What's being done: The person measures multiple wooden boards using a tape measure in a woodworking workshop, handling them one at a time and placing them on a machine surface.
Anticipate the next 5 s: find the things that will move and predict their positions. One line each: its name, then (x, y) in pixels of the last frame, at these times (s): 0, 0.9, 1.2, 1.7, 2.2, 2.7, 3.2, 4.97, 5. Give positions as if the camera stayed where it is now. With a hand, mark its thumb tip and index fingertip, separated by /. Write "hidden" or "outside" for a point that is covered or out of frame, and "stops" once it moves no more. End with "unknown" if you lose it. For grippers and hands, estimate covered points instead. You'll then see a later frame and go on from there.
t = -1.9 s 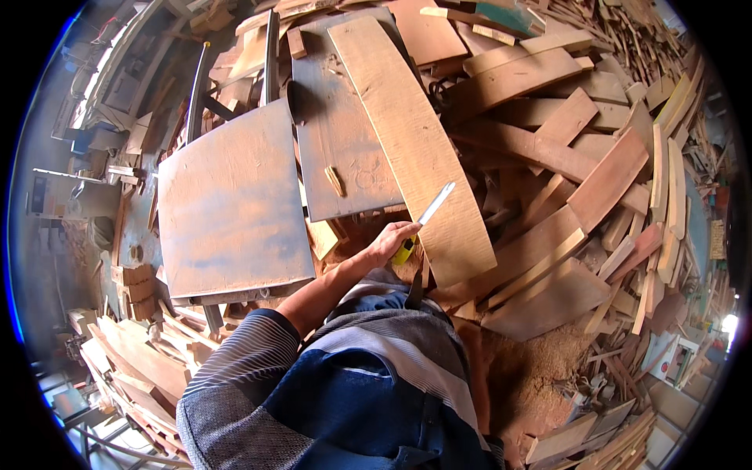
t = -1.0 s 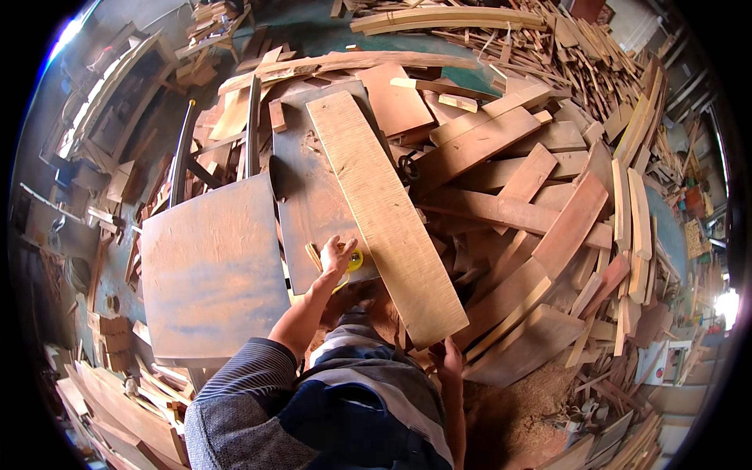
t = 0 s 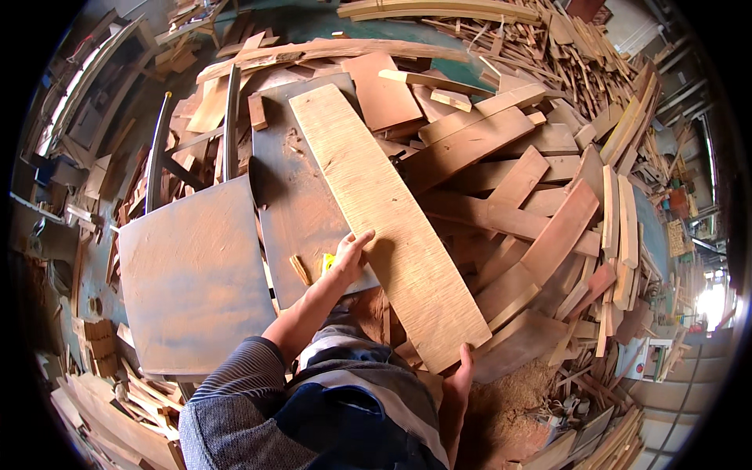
long pale wooden board: (385, 214) (418, 228) (433, 238) (402, 251) (407, 257) (398, 245) (393, 244) (393, 253) (394, 254)
left hand: (373, 232)/(372, 231) (395, 236)/(407, 236) (408, 235)/(427, 240) (337, 216)/(363, 218) (377, 244)/(384, 240) (387, 250)/(394, 247) (386, 252)/(394, 249) (378, 255)/(384, 254) (378, 255)/(384, 254)
right hand: (467, 345)/(461, 336) (488, 376)/(496, 356) (500, 399)/(519, 378) (481, 389)/(496, 377) (533, 393)/(524, 374) (499, 384)/(492, 374) (485, 389)/(489, 382) (464, 391)/(482, 383) (464, 391)/(483, 383)

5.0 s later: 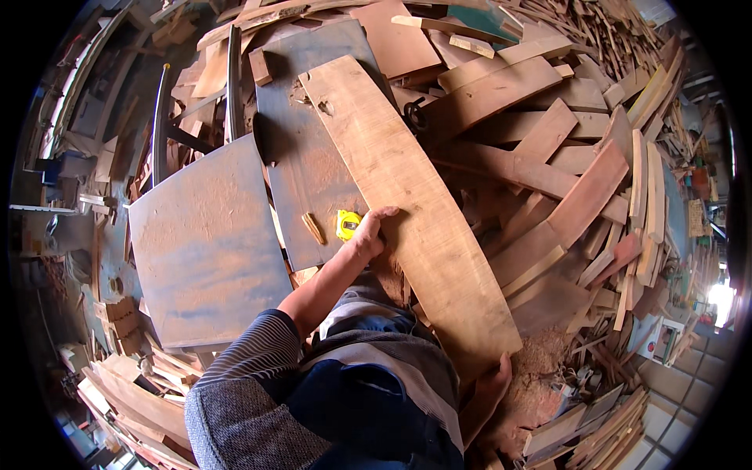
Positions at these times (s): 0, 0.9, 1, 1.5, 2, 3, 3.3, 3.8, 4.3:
long pale wooden board: (414, 209) (426, 227) (427, 230) (423, 235) (425, 235) (410, 211) (411, 211) (406, 212) (395, 199)
left hand: (397, 210)/(402, 209) (391, 205)/(398, 205) (388, 203)/(394, 203) (382, 201)/(390, 202) (383, 202)/(391, 202) (393, 210)/(395, 208) (393, 209)/(397, 207) (377, 237)/(379, 232) (361, 235)/(356, 212)
right hand: (484, 358)/(503, 351) (509, 357)/(504, 347) (512, 358)/(502, 346) (510, 359)/(502, 344) (509, 358)/(502, 343) (506, 355)/(500, 341) (504, 357)/(500, 342) (502, 348)/(495, 333) (478, 331)/(471, 319)

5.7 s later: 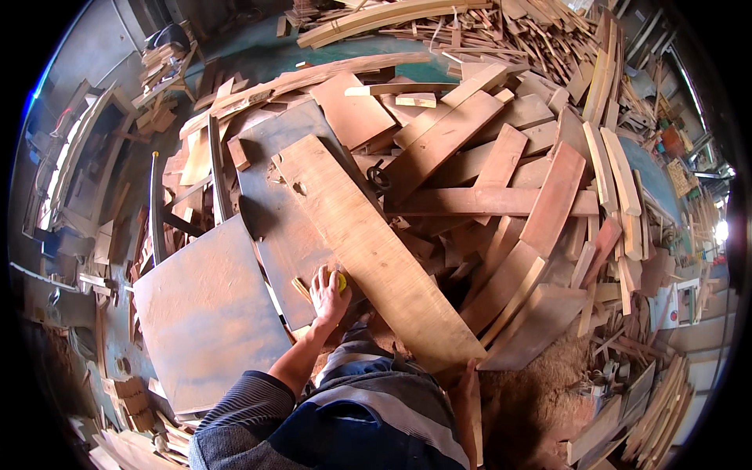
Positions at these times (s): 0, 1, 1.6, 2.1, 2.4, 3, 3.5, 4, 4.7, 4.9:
long pale wooden board: (370, 253) (376, 259) (423, 298) (522, 441) outside outside outside outside outside hidden
left hand: (347, 290)/(336, 272) (365, 285)/(354, 278) (353, 222)/(361, 225) (518, 323)/(517, 335) (516, 402)/(506, 428) (470, 388)/(463, 387) (469, 335)/(464, 335) (452, 371)/(449, 370) (437, 350)/(434, 351) (419, 344)/(416, 345)
right hand: (468, 366)/(464, 355) (475, 360)/(464, 355) (495, 376)/(480, 374) outside unknown

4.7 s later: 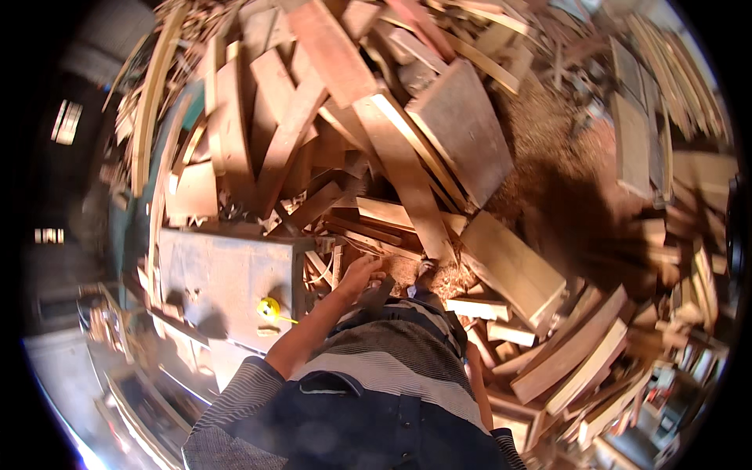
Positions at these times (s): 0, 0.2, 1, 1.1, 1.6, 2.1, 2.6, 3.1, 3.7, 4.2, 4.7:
yellow tape measure: (269, 308) (269, 308) (269, 308) (269, 308) (269, 308) (269, 308) (269, 308) (269, 308) (269, 308) (273, 304) (306, 307)
short reddish wooden board: (331, 49) (331, 49) (331, 49) (331, 49) (331, 49) (326, 54) (307, 66) (300, 221) (272, 267) (254, 267) (256, 268)
left hand: (379, 261)/(381, 264) (362, 273)/(364, 276) (369, 274)/(365, 276) (364, 269)/(360, 272) (351, 282)/(349, 280) (350, 287)/(349, 283) (328, 227)/(328, 218) (339, 204)/(342, 201) (275, 277)/(276, 269) (285, 301)/(269, 297) (306, 308)/(309, 288)
right hand: (456, 341)/(458, 338) (483, 324)/(484, 321) (426, 259)/(429, 258) (426, 248)/(430, 253) (375, 109)/(384, 99) (359, 87)/(373, 85) (353, 91)/(361, 82) (423, 231)/(415, 215) (348, 265)/(350, 262) (319, 267)/(327, 269) (317, 288)/(322, 291)

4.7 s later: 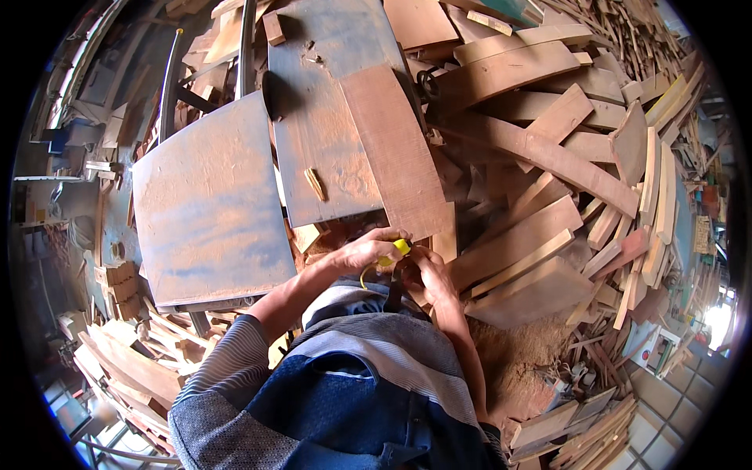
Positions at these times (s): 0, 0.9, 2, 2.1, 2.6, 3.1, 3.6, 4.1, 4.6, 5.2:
yellow tape measure: (394, 250) (349, 264) (355, 228) (355, 194) (350, 172) (354, 155) (338, 161) stops
short reddish wooden board: (395, 150) (395, 150) (395, 150) (395, 150) (400, 154) (418, 181) stops
left hand: (396, 254)/(408, 239) (372, 251)/(370, 256) (378, 210)/(379, 214) (374, 177)/(373, 182) (362, 149)/(362, 158) (370, 137)/(367, 144) (352, 141)/(344, 147) (351, 140)/(344, 145) (349, 139)/(343, 144) (352, 143)/(349, 151)
right hand: (413, 250)/(406, 251) (451, 215)/(453, 216) (465, 217)/(465, 215) (464, 229)/(462, 228) (430, 230)/(430, 229) (453, 257)/(455, 254) stops

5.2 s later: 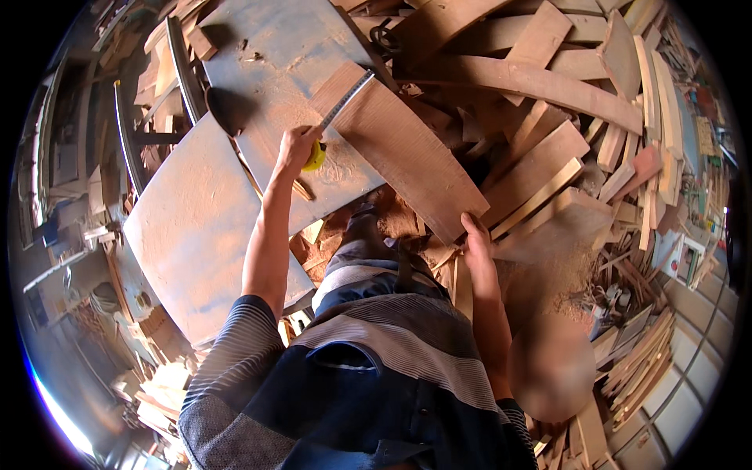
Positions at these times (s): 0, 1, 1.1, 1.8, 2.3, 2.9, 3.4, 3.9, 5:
yellow tape measure: (313, 155) (362, 207) (362, 207) (360, 233) (411, 220) (453, 247) (468, 270) (465, 270) (457, 273)
short reddish wooden board: (403, 149) (400, 150) (400, 150) (411, 156) (480, 207) (532, 269) (486, 331) (401, 350) (389, 350)
left hand: (321, 129)/(321, 137) (370, 179)/(367, 190) (370, 179)/(367, 190) (380, 201)/(382, 212) (432, 176)/(443, 186) (490, 233)/(485, 234) (499, 281)/(488, 278) (493, 279)/(485, 273) (481, 279)/(475, 275)
right hand: (464, 214)/(463, 209) (463, 211)/(460, 208) (463, 211)/(459, 208) (470, 213)/(468, 203) (504, 296)/(519, 270) (502, 350)/(515, 334) (461, 346)/(482, 347) (393, 354)/(396, 360) (377, 363)/(381, 364)

